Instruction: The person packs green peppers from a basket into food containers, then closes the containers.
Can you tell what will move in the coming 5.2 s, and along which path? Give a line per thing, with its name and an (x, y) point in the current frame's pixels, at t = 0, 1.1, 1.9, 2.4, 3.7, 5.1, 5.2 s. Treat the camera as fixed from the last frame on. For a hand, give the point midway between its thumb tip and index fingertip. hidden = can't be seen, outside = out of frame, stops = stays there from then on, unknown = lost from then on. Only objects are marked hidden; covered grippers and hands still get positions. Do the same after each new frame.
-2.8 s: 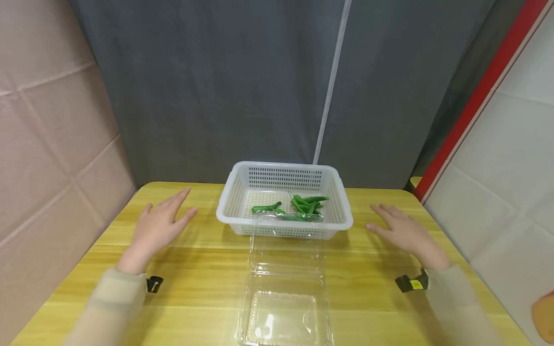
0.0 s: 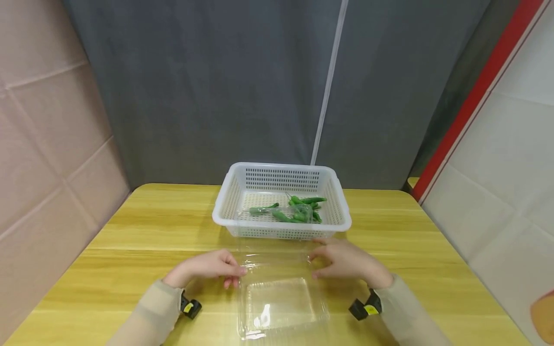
clear plastic clamshell container: (278, 269) (266, 265) (259, 262) (257, 263) stops
left hand: (238, 283) (229, 271) (225, 263) (223, 261) (221, 265) stops
right hand: (312, 271) (303, 269) (290, 275) (287, 271) (287, 271) (298, 260) (301, 257)

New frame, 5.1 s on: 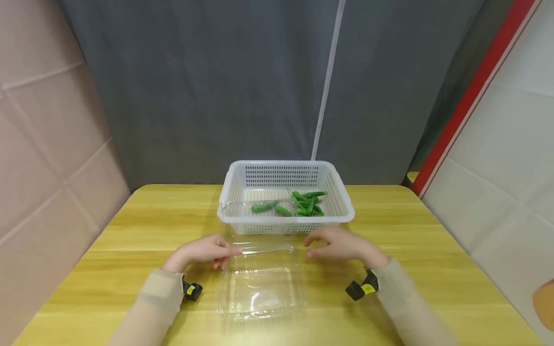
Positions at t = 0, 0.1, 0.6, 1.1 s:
right hand: (306, 253) (310, 250) (319, 226) (307, 195)

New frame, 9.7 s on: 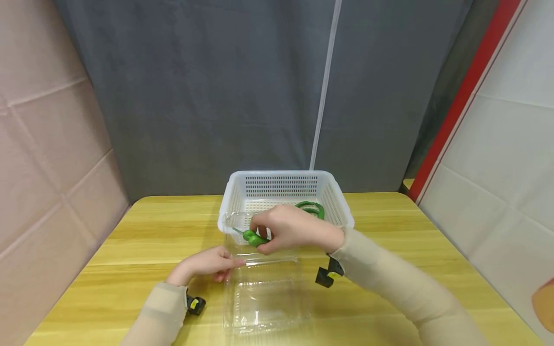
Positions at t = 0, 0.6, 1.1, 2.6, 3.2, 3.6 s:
pair of green peppers: (261, 239) (258, 274) (258, 283) (261, 292) (269, 289) (269, 288)
right hand: (257, 245) (259, 280) (257, 288) (262, 298) (259, 289) (265, 253)

